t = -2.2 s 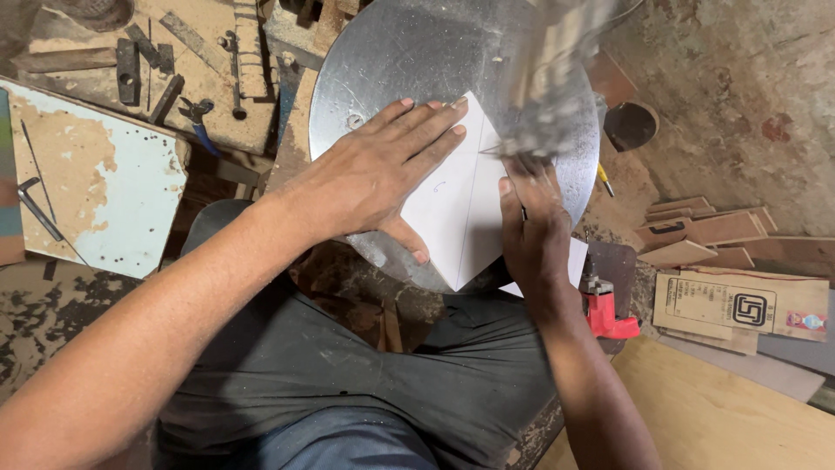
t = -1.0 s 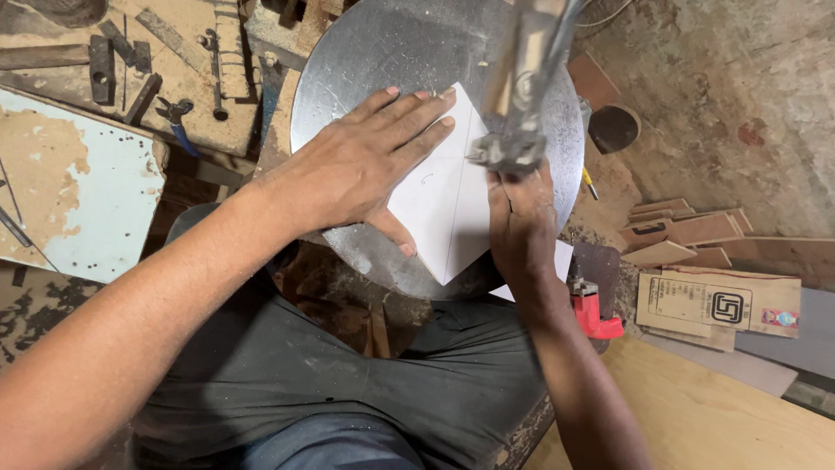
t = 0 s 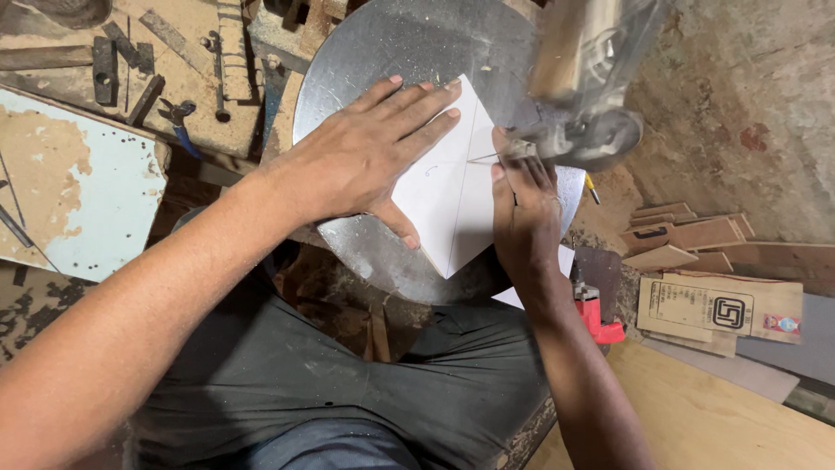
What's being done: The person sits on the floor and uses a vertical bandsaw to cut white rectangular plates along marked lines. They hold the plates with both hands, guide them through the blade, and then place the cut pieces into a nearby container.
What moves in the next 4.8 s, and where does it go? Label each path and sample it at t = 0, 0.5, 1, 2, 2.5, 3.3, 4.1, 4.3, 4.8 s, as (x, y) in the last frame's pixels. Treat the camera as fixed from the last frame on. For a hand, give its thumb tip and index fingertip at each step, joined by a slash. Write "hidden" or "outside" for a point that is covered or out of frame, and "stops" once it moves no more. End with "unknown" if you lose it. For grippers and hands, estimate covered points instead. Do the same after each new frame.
pointed white plate: (449, 179) (448, 178) (450, 173) (451, 161) (451, 154) (449, 148) (453, 140) stops
left hand: (401, 252)/(452, 111) (400, 251)/(453, 109) (401, 248)/(455, 106) (417, 244)/(460, 118) (418, 238)/(461, 117) (414, 230)/(461, 112) (415, 223)/(465, 106) (417, 221)/(467, 104) (420, 218)/(469, 98)
right hand: (502, 173)/(498, 142) (501, 176)/(502, 144) (503, 175)/(502, 146) (492, 159)/(498, 118) (493, 154)/(513, 111) (485, 153)/(524, 114) (492, 149)/(526, 118) (493, 148)/(527, 110) (498, 140)/(518, 102)

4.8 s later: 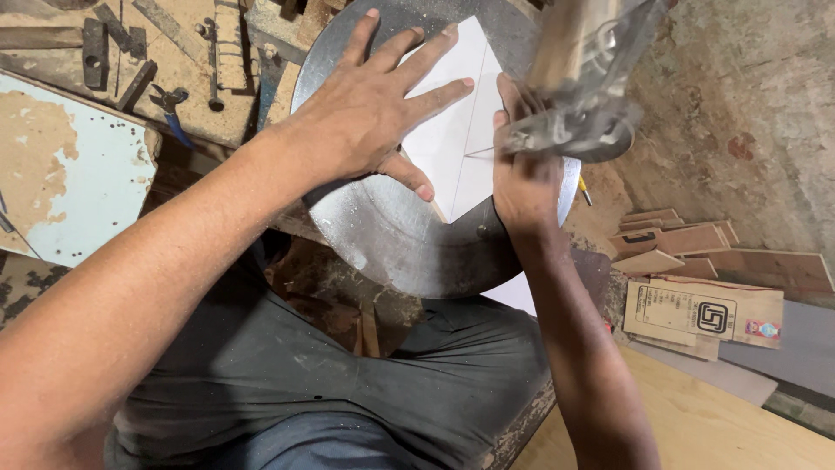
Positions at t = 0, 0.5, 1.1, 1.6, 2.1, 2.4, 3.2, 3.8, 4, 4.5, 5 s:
pointed white plate: (455, 121) (464, 115) (460, 113) (460, 109) (463, 107) (463, 104) (466, 98) (459, 79) (461, 77) (464, 72) (465, 70)
left hand: (417, 202)/(470, 83) (423, 197)/(476, 78) (419, 194)/(474, 73) (425, 192)/(475, 71) (429, 190)/(478, 69) (431, 189)/(478, 67) (431, 182)/(482, 61) (441, 179)/(475, 80) (439, 179)/(477, 76) (442, 174)/(478, 68) (439, 174)/(479, 64)
right hand: (497, 127)/(518, 90) (507, 125)/(509, 114) (513, 118)/(538, 75) (509, 127)/(524, 91) (513, 116)/(531, 81) (513, 116)/(526, 86) (550, 128)/(537, 105) (514, 101)/(517, 71) (505, 100)/(514, 72) (508, 100)/(518, 82) (524, 117)/(533, 91)

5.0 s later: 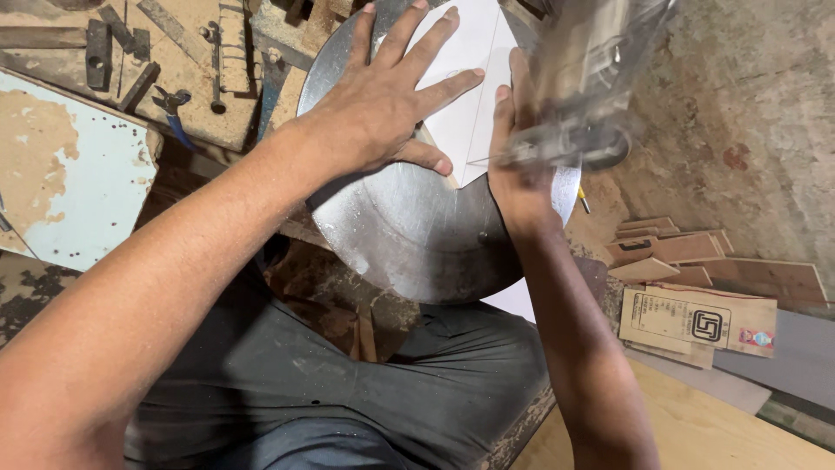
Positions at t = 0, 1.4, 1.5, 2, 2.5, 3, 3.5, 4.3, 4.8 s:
pointed white plate: (465, 81) (467, 83) (466, 82) (468, 79) (462, 79) (463, 81) (409, 82) (207, 283) outside
left hand: (440, 182)/(480, 76) (443, 176)/(479, 70) (444, 175)/(480, 68) (442, 170)/(481, 64) (441, 167)/(478, 64) (443, 168)/(481, 66) (425, 180)/(452, 78) (236, 256)/(221, 233) (12, 194)/(28, 196)
right hand: (522, 127)/(531, 103) (511, 113)/(537, 75) (512, 114)/(536, 76) (506, 115)/(528, 78) (502, 111)/(520, 77) (499, 110)/(515, 76) (518, 132)/(535, 89) (314, 279)/(325, 228) (443, 297)/(446, 283)

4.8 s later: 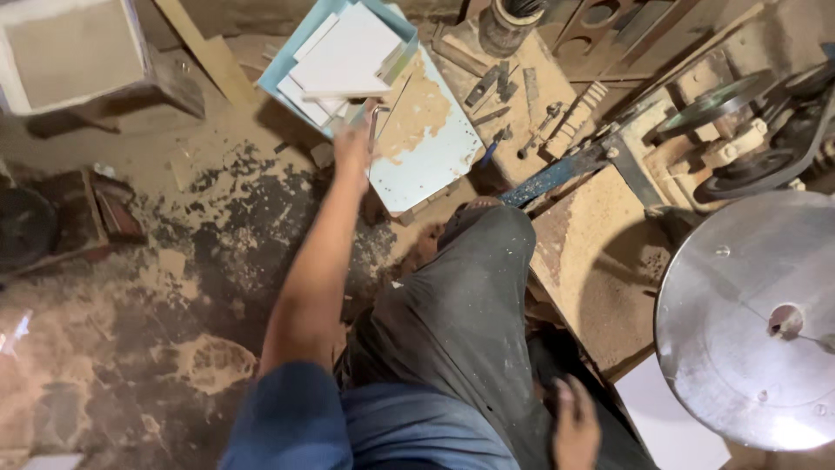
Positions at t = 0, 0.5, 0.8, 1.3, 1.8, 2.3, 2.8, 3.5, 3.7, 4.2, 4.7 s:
pointed white plate: (344, 94) hidden hidden hidden (399, 85) stops
rectangular white plate with marked lines: (665, 418) (679, 420) (713, 415) outside (706, 329) (779, 333) (800, 324) (831, 320) outside outside (823, 307)
left hand: (366, 118)/(359, 120) (478, 215)/(478, 198) (523, 263)/(529, 243) (527, 351)/(532, 331) (573, 215)/(564, 212) (597, 216)/(590, 187) (610, 215)/(609, 172) (610, 212)/(608, 170) (610, 211)/(607, 170) (614, 208)/(607, 169) (611, 207)/(599, 173)
right hand: (571, 390)/(574, 379) (676, 446)/(669, 449) outside/(683, 462) outside (721, 419)/(772, 394) (726, 361)/(756, 342) (734, 360)/(766, 341) (743, 357)/(777, 339) (744, 356)/(777, 338) (740, 351)/(778, 335) (741, 346)/(771, 327)

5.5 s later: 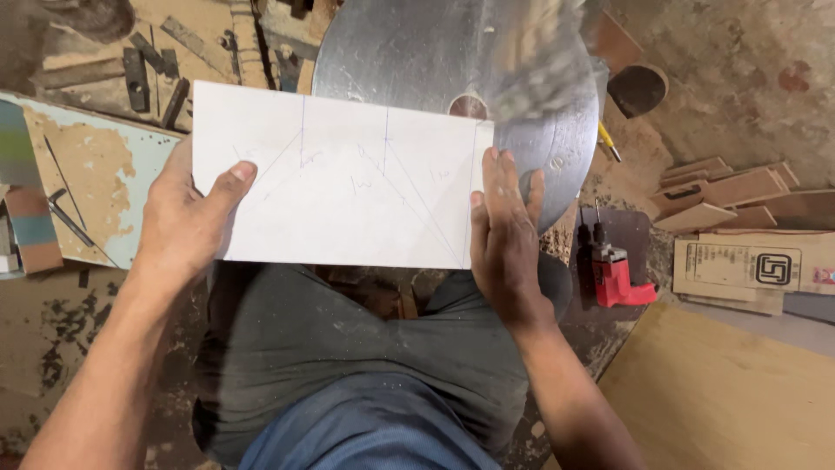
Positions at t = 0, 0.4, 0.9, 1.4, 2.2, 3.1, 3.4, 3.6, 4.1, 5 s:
rectangular white plate with marked lines: (343, 180) (346, 178) (347, 177) (341, 180) (346, 169) (342, 173) (342, 166) (342, 164) (342, 160) (344, 150)
left hand: (248, 170)/(229, 139) (247, 167)/(229, 135) (250, 168)/(222, 137) (245, 167)/(225, 135) (246, 159)/(226, 131) (244, 165)/(221, 134) (244, 157)/(223, 126) (245, 156)/(221, 127) (245, 154)/(223, 127) (251, 143)/(226, 122)
right hand: (476, 206)/(485, 170) (481, 196)/(486, 156) (486, 190)/(489, 149) (480, 193)/(486, 154) (486, 183)/(491, 142) (484, 175)/(488, 136) (485, 176)/(486, 135) (486, 174)/(486, 134) (486, 169)/(486, 129) (490, 160)/(491, 123)

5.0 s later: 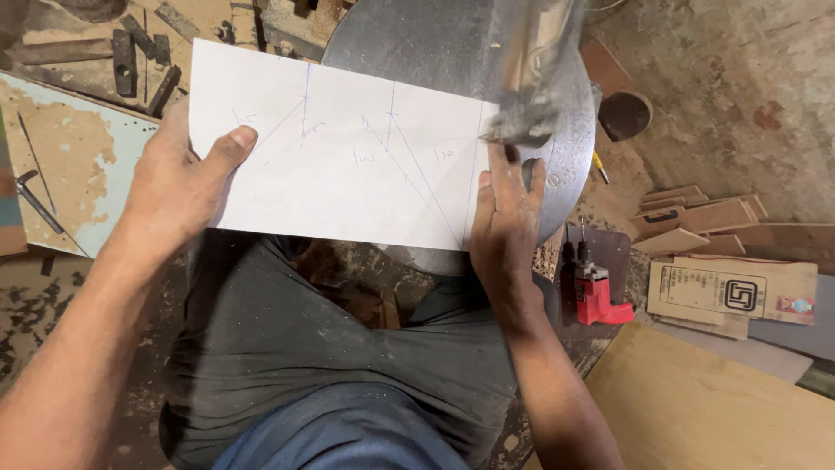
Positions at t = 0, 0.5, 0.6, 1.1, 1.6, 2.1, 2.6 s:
rectangular white plate with marked lines: (344, 151) (343, 148) (344, 148) (344, 142) (343, 139) (345, 136) (344, 131)
left hand: (249, 133)/(223, 109) (248, 131)/(223, 106) (248, 130)/(223, 103) (248, 122)/(224, 99) (248, 120)/(225, 97) (247, 119)/(223, 93) (245, 114)/(225, 92)

